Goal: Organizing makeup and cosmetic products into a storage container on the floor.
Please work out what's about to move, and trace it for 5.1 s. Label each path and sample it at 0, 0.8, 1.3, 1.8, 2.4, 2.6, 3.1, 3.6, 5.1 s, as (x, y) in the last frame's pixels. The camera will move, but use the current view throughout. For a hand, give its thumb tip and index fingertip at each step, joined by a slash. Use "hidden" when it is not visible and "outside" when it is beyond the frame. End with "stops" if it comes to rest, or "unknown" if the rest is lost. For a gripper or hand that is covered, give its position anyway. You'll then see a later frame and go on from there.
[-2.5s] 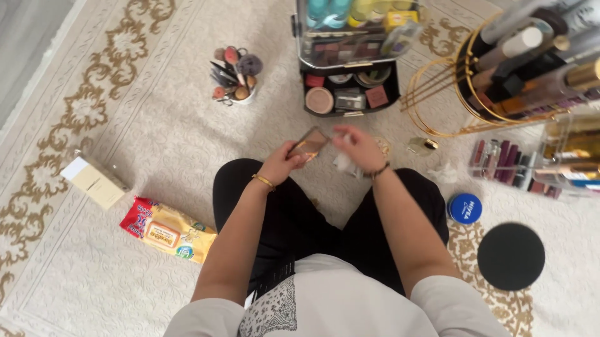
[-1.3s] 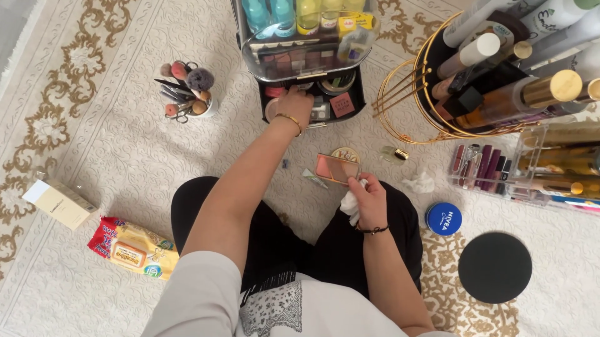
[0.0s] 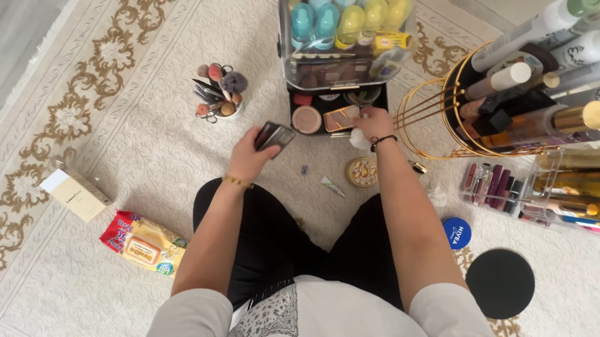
small silver-grey compact: (277, 137) (283, 158) (338, 144) (335, 114) (351, 114) (351, 114) (351, 114) hidden hidden
small square eyeshadow palette: (268, 134) (272, 154) (327, 131) (291, 148) (281, 153) (282, 154) (281, 153) (332, 118) (336, 116)
white wet wipe: (359, 139) (353, 138) (355, 169) (340, 139) (309, 120) (306, 117) (313, 122) (379, 192) (330, 154)
left hand: (278, 149)/(269, 133) (279, 165)/(272, 151) (324, 138)/(325, 130) (279, 144)/(280, 139) (267, 150)/(271, 146) (269, 150)/(274, 147) (268, 150)/(273, 146) (322, 112)/(320, 103) outside
right hand: (354, 118)/(364, 113) (349, 118)/(361, 113) (347, 143)/(346, 138) (344, 115)/(346, 113) (313, 98)/(325, 96) (309, 95)/(320, 94) (314, 98)/(325, 95) (383, 167)/(386, 161) (330, 133)/(326, 126)

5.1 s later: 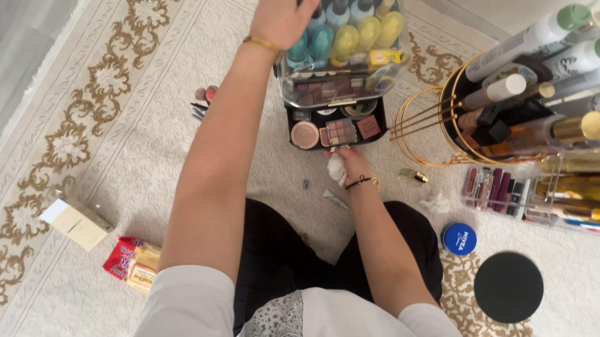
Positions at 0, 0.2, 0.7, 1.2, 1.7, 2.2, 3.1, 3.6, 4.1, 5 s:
white wet wipe: (337, 168) (334, 164) (328, 140) (339, 170) (337, 187) (336, 202) (321, 144) (339, 162) (333, 161) (325, 167)
black organizer drawer with compacts: (336, 126) (339, 124) (332, 114) (338, 107) stops
black organizer drawer with small accessories: hidden hidden (336, 126) (336, 126) (336, 126) (336, 126) (336, 126) (336, 126) (336, 121) (340, 109)
small pale green tube: (334, 198) (334, 198) (334, 198) (334, 198) (338, 198) (329, 178) (322, 115) hidden hidden hidden
small metal pencil sharpener: (306, 184) (306, 184) (306, 184) (306, 184) (306, 184) (306, 184) (301, 152) hidden hidden hidden
left hand: outside (331, 1)/outside (322, 7)/outside unknown
right hand: (336, 148)/(331, 141) (336, 144)/(333, 139) (333, 120)/(329, 119) (338, 146)/(337, 146) (346, 201)/(349, 201) (332, 187)/(340, 183) (320, 122)/(329, 117) (343, 140)/(340, 140) (336, 137)/(334, 137) (330, 161)/(330, 150)

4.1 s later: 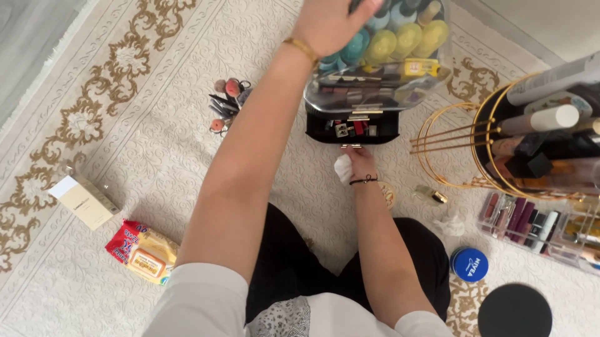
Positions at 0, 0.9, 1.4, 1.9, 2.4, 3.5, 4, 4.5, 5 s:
white wet wipe: (343, 168) (335, 174) (322, 241) (300, 280) (257, 323) (212, 233) (149, 217) (194, 273) (282, 296)
black organizer drawer with small accessories: (352, 131) (361, 115) stops
left hand: (380, 4)/(366, 3) (346, 79)/(340, 51) (310, 232)/(311, 225) (285, 282)/(290, 278) (248, 308)/(254, 305) (174, 225)/(184, 224) (145, 216)/(159, 211) (166, 254)/(162, 244) (232, 305)/(236, 296)
right hand: (349, 145)/(346, 144) (340, 170)/(341, 157) (335, 249)/(335, 241) (316, 273)/(321, 261) outside (224, 218)/(221, 216) (187, 209)/(180, 188) (192, 261)/(183, 240) (306, 281)/(300, 273)

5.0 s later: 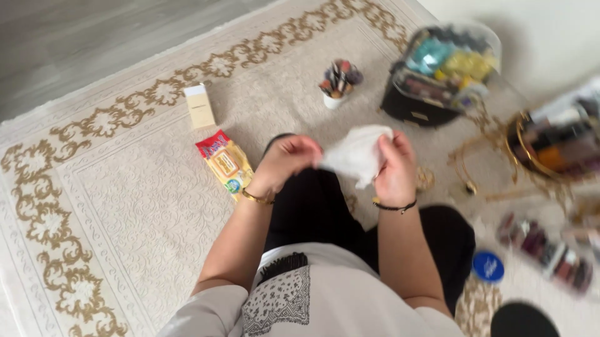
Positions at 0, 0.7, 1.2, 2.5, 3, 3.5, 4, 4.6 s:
white wet wipe: (359, 154) (399, 199) (435, 206) (449, 159) (404, 130) (408, 135) (415, 135) (432, 139)
round gold jar with patterned lid: (423, 179) (423, 179) (423, 179) (401, 178) (398, 169) (393, 154) (389, 138) (406, 147)
left hand: (315, 157)/(318, 154) (386, 188)/(425, 216) (403, 207)/(414, 218) (412, 175)/(391, 171) (368, 130)/(395, 138) (390, 135)/(412, 139) (385, 130)/(384, 120) (405, 135)/(406, 128)
right hand: (386, 137)/(382, 133) (407, 194)/(409, 199) (476, 200)/(458, 190) (446, 168)/(460, 157) (386, 148)/(391, 132) (409, 139)/(416, 128) (414, 143)/(422, 127) (436, 142)/(430, 129)

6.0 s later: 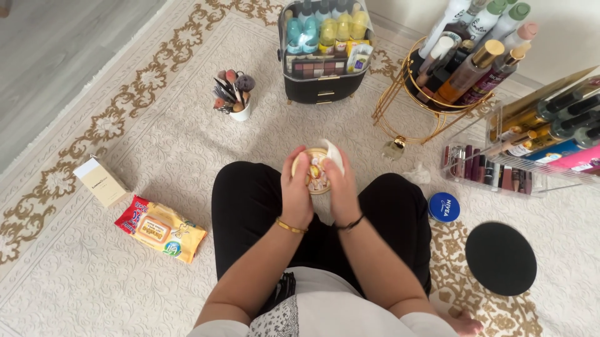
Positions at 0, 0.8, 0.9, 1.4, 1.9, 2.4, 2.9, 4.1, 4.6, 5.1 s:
white wet wipe: (334, 156) (324, 168) (319, 179) (340, 145) (332, 155) stops
round gold jar with patterned lid: (315, 170) (304, 170) (303, 163) (275, 145) (300, 153) (301, 159) stops
clear domed organizer lid: (326, 39) (326, 39) (326, 39) (326, 39) (326, 39) (326, 39) (317, 32) outside outside outside
left hand: (301, 157)/(305, 148) (293, 166)/(290, 154) (292, 162)/(286, 151) (263, 142)/(271, 140) (300, 147)/(291, 151) (303, 155)/(291, 156) (304, 156)/(288, 158) (291, 138)/(278, 134) (301, 82)/(301, 63) (299, 82)/(301, 72)
right hand: (328, 162)/(325, 144) (319, 172)/(322, 152) (313, 179)/(312, 166) (329, 157)/(349, 135) (345, 164)/(345, 163) (335, 107)/(335, 105) (330, 90)/(327, 92) (343, 28)/(344, 31) (349, 2)/outside (350, 32)/(356, 30)

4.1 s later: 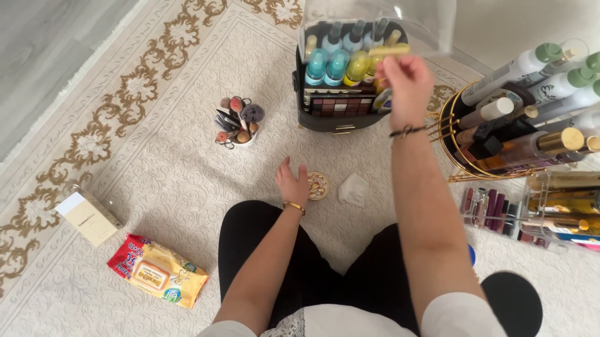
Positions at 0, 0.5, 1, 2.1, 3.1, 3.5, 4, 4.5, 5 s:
clear domed organizer lid: (377, 25) (373, 1) (362, 15) (362, 15) (362, 15) (362, 15) (365, 36) (365, 60) (366, 77)
small yellow box: (391, 74) (391, 74) (391, 74) hidden (323, 89) (313, 89) hidden hidden hidden
left hand: (303, 166)/(288, 157) (322, 104)/(324, 82) (318, 100)/(322, 87) (319, 112)/(321, 103) (316, 115)/(309, 91) (313, 112)/(300, 82) (329, 105)/(322, 83) (301, 75)/(318, 87) (304, 75)/(317, 89)
right hand: (390, 59)/(390, 62) (405, 20)/(407, 2) (394, 49)/(402, 45) (347, 83)/(377, 68) (331, 99)/(341, 93) (332, 100)/(330, 94) (377, 99)/(372, 97) (380, 127)/(379, 121) (305, 190)/(318, 173)

